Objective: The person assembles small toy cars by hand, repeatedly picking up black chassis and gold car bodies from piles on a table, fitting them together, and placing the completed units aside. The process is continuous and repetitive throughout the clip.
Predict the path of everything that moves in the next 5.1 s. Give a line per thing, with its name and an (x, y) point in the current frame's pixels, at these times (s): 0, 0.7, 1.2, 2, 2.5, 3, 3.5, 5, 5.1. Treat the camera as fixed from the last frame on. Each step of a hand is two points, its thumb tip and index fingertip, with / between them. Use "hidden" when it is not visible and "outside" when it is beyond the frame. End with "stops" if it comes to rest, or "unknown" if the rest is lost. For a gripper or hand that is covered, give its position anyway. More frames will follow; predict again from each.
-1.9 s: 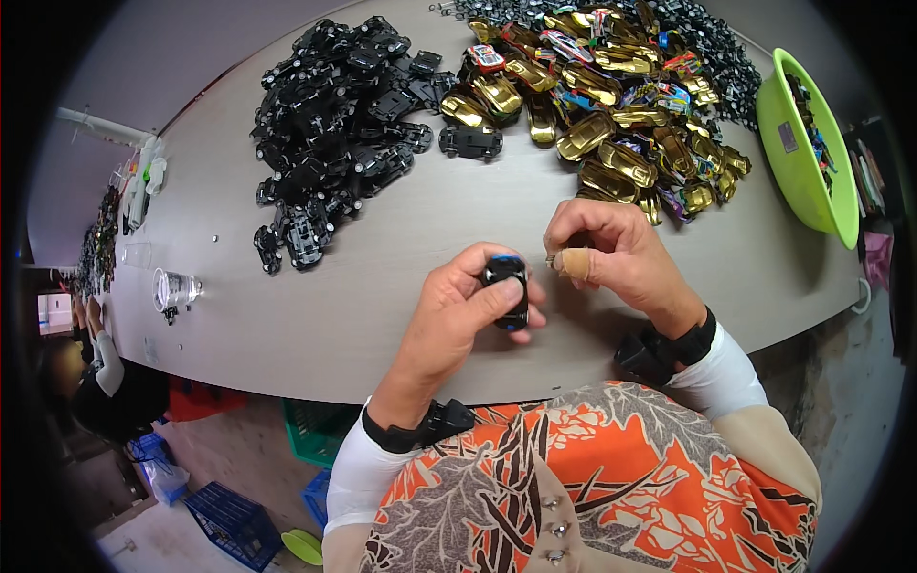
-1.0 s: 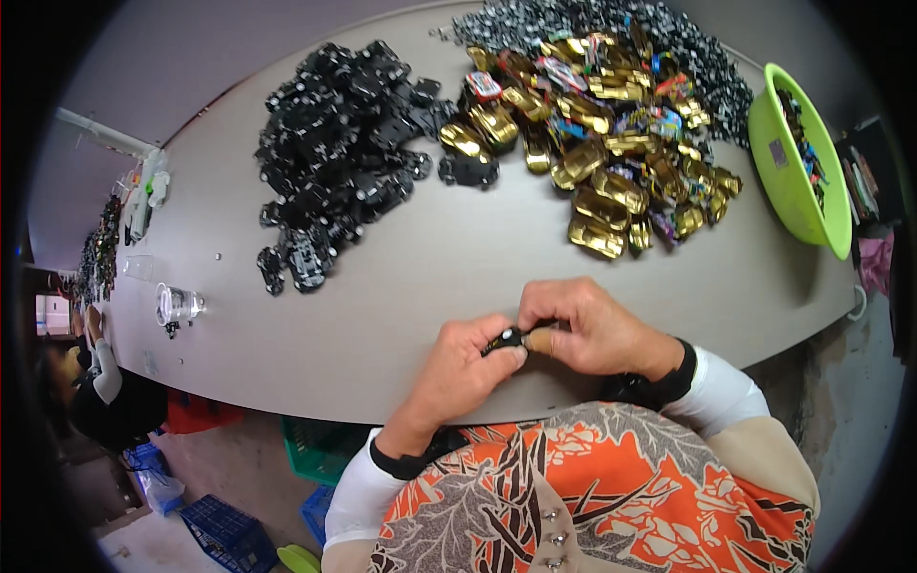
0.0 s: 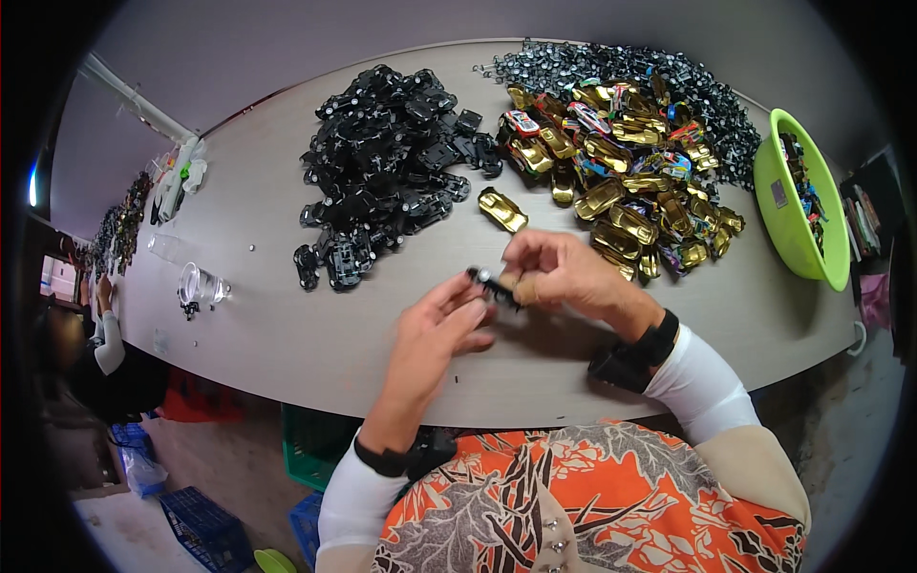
black car chassis: (494, 288) (477, 286) (498, 311) (514, 281) (519, 279) (524, 283) (532, 292) (522, 314) (522, 312)
gold and blue car body: (502, 209) (505, 262) (498, 281) (550, 274) (555, 268) (537, 275) (533, 279) (520, 309) (520, 306)
left hand: (472, 303)/(473, 285) (477, 274)/(476, 253) (499, 288)/(498, 269) (517, 295)/(509, 246) (514, 291)/(514, 247) (528, 304)/(524, 253) (531, 310)/(531, 265) (537, 329)/(538, 316) (537, 326)/(538, 309)
right hand: (516, 293)/(508, 268) (519, 271)/(507, 252) (534, 301)/(530, 259) (564, 263)/(548, 256) (561, 287)/(565, 253) (551, 300)/(548, 269) (549, 306)/(538, 273) (551, 315)/(553, 307) (550, 312)/(552, 304)

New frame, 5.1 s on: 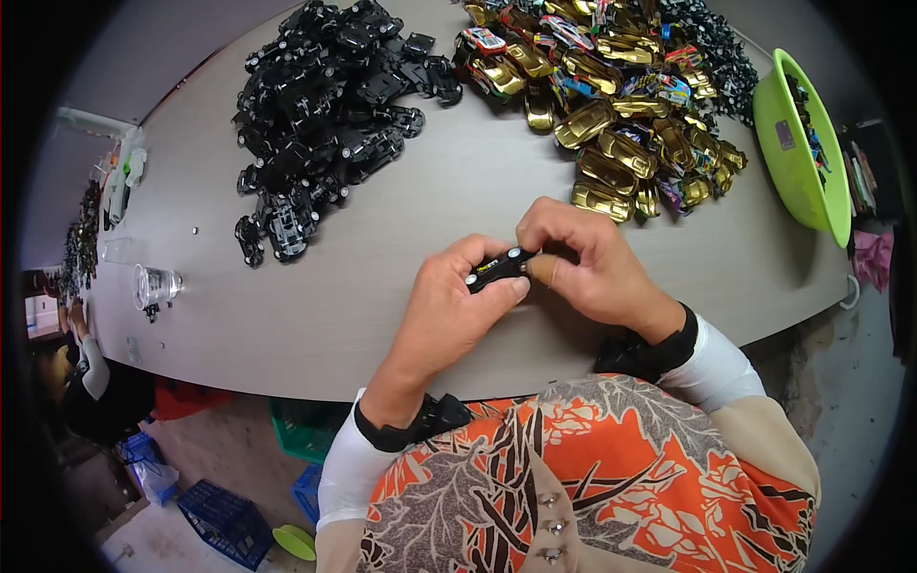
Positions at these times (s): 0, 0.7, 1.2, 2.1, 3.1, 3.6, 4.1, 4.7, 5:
black car chassis: (499, 269) (507, 279) (506, 297) (503, 296) (473, 331) hidden hidden hidden hidden
gold and blue car body: (496, 261) (513, 267) (509, 286) (501, 288) (471, 325) hidden hidden hidden hidden
gold and green car body: (602, 202) (602, 202) (602, 202) (602, 202) (602, 202) (584, 216) (569, 228) (541, 224) (540, 226)
small metal hand tool: hidden (550, 267) (545, 289) hidden hidden hidden hidden hidden hidden
left hand: (518, 281)/(517, 260) (518, 286)/(522, 269) (524, 307)/(526, 292) (519, 306)/(521, 298) (487, 337)/(491, 325) (313, 420)/(298, 403) (350, 233)/(319, 186) (410, 250)/(400, 205) (481, 267)/(483, 221)
right hand: (533, 263)/(535, 253) (560, 274)/(556, 268) (547, 298)/(547, 288) (532, 295)/(539, 285) (511, 323)/(496, 314) (581, 212)/(571, 201) (587, 239)/(580, 215) (572, 222)/(565, 212) (570, 224)/(560, 207)

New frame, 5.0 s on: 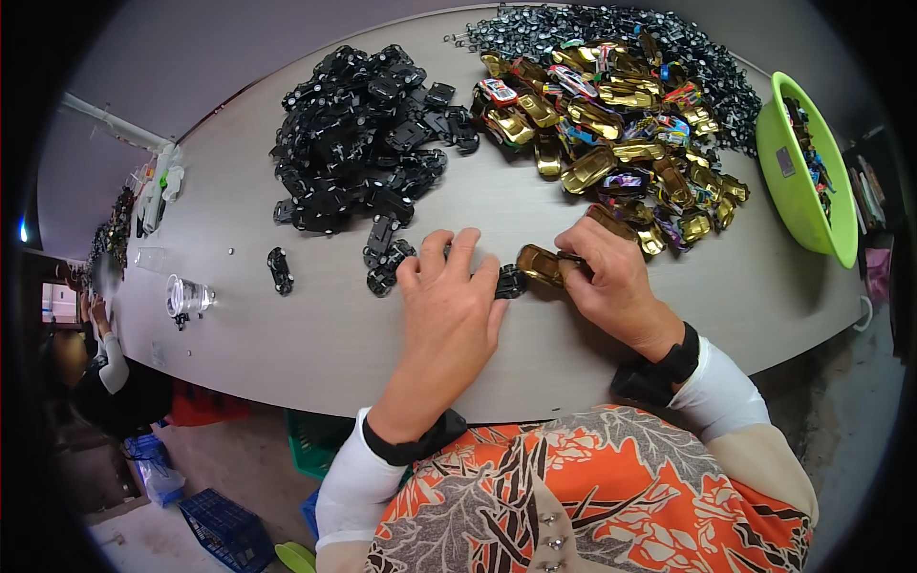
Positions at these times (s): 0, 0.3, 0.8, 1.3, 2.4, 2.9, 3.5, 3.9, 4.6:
black car chassis: (499, 282) (503, 258) (506, 264) (510, 265) (522, 270) (529, 278) (538, 289) (542, 291) (524, 316)
gold and green car body: (543, 265) (558, 250) (538, 275) (548, 293) (564, 263) (552, 266) (545, 278) (547, 278) (525, 305)
left hand: (492, 302)/(493, 260) (526, 270)/(510, 259) (533, 278)/(532, 252) (534, 268)/(528, 245) (511, 269)/(514, 232) (527, 289)/(523, 244) (539, 306)/(537, 250) (533, 299)/(541, 253) (541, 325)/(542, 308)
right hand: (574, 263)/(564, 247) (587, 253)/(579, 234) (556, 298)/(554, 278) (559, 291)/(557, 275) (571, 285)/(577, 238) (566, 291)/(563, 256) (561, 303)/(546, 268) (554, 303)/(549, 265) (563, 314)/(562, 307)

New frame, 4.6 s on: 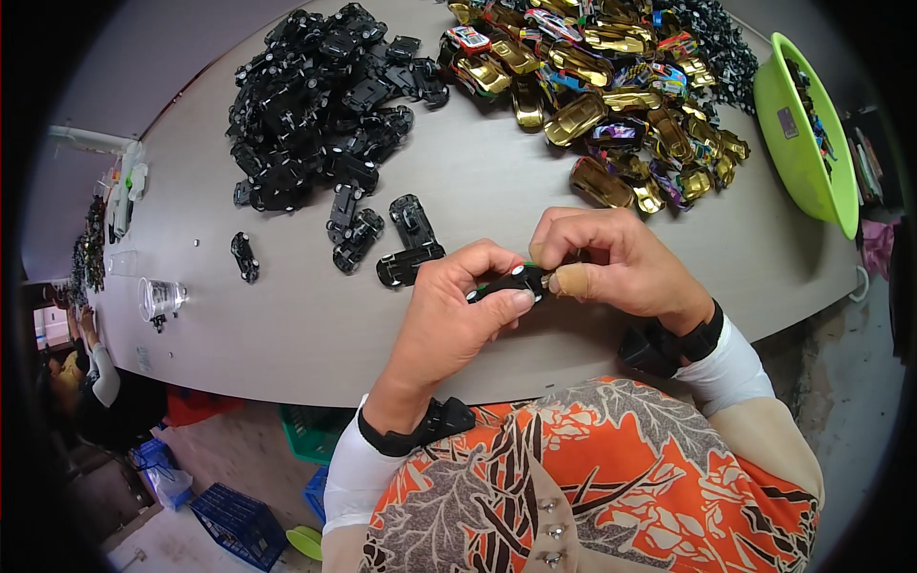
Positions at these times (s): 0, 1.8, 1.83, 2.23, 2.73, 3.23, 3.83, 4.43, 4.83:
black car chassis: (509, 288) (479, 337) (475, 348) (346, 445) hidden hidden hidden hidden hidden
gold and green car body: (509, 276) (477, 330) (473, 339) (348, 436) hidden hidden hidden hidden hidden
black car chassis: (410, 265) (410, 265) (410, 265) (410, 265) (410, 265) (410, 265) (410, 265) (419, 265) (479, 297)
gold multicolored car body: (602, 185) (602, 185) (602, 185) (590, 175) (533, 251) (521, 250) (531, 242) (539, 245) (532, 264)
gold, red and blue car body: hidden hidden hidden hidden (530, 238) (535, 227) (563, 171) stops
left hand: (529, 297)/(529, 277) (491, 345)/(485, 343) (482, 357)/(478, 351) (349, 458)/(338, 436) (527, 270)/(521, 234) (508, 258)/(510, 225) (526, 286)/(510, 241) (415, 288)/(412, 247) (470, 316)/(473, 267)
right hand: (553, 284)/(551, 276) (514, 340)/(506, 324) (518, 333)/(509, 319) (598, 193)/(590, 181) (546, 268)/(547, 241) (553, 256)/(549, 207) (544, 258)/(559, 228) (553, 263)/(548, 239) (542, 284)/(534, 248)

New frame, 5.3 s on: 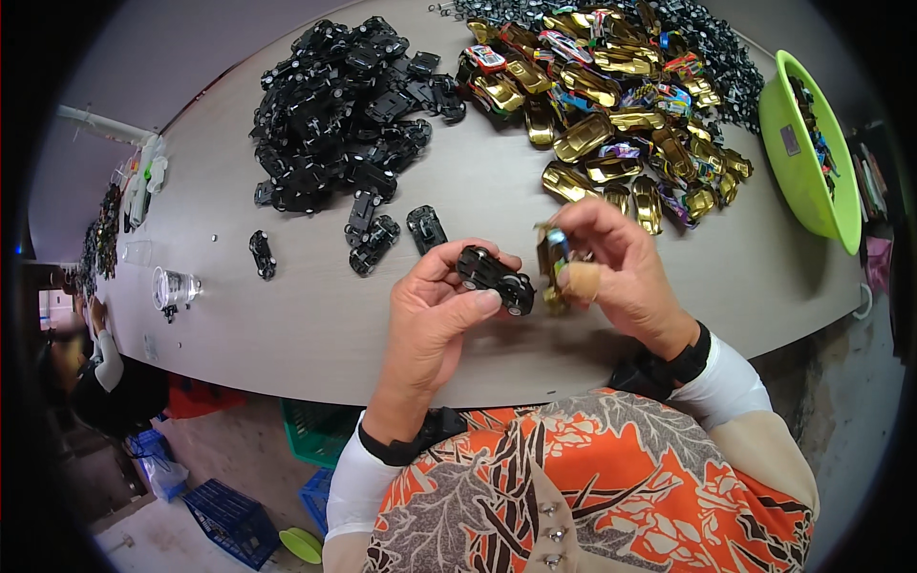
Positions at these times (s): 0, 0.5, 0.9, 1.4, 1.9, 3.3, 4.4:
black car chassis: (496, 279) (510, 284) (514, 279) (526, 283) (530, 288) (539, 306) (506, 308)
gold multicolored car body: (553, 266) (547, 266) (531, 271) (529, 272) (532, 284) (537, 301) (505, 302)
left hand: (495, 299)/(490, 246) (508, 304)/(503, 249) (523, 311)/(512, 250) (527, 308)/(523, 246) (527, 300)/(526, 242) (519, 309)/(527, 290) (537, 321)/(527, 316)
right hand: (558, 282)/(551, 237) (552, 289)/(555, 246) (544, 294)/(538, 242) (545, 297)/(532, 262) (542, 305)/(536, 274) (555, 303)/(562, 278) (538, 308)/(539, 300)

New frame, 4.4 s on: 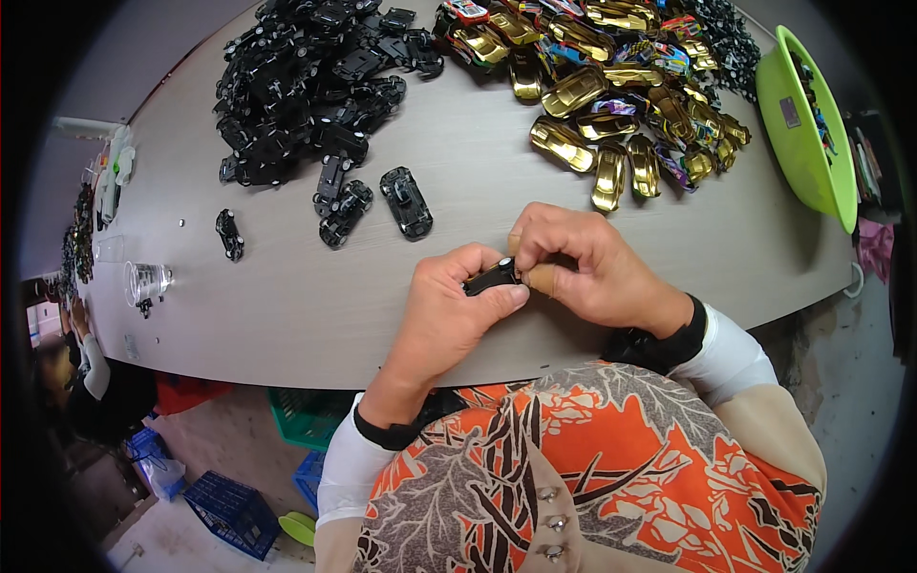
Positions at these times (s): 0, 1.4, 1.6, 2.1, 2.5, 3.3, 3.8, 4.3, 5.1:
black car chassis: (493, 278) (495, 280) (481, 265) (488, 292) (495, 309) (475, 312) (332, 426) hidden hidden
gold multicolored car body: (491, 271) (482, 274) (472, 251) (488, 283) (493, 301) (473, 306) (336, 418) hidden hidden
gold, red and blue car body: (562, 145) (562, 145) (562, 145) (562, 145) (562, 145) (562, 145) (560, 143) (506, 242) (495, 252)
black car chassis: (405, 202) (405, 202) (405, 202) (405, 202) (405, 202) (405, 202) (405, 202) (401, 198) (432, 246)
small metal hand tool: hidden hidden hidden (542, 274) (530, 301) (505, 308) hidden hidden hidden
left hand: (528, 291)/(516, 285) (497, 282)/(484, 249) (481, 268)/(465, 229) (509, 292)/(504, 265) (520, 323)/(517, 300) (499, 323)/(496, 310) (344, 436)/(337, 410) (391, 248)/(407, 217) (398, 222)/(427, 200)
right hand: (528, 276)/(529, 267) (528, 275)/(515, 264) (527, 282)/(512, 269) (552, 277)/(553, 270) (536, 309)/(532, 299) (505, 311)/(495, 304) (584, 174)/(576, 168) (522, 250)/(521, 235) (525, 242)/(506, 239)

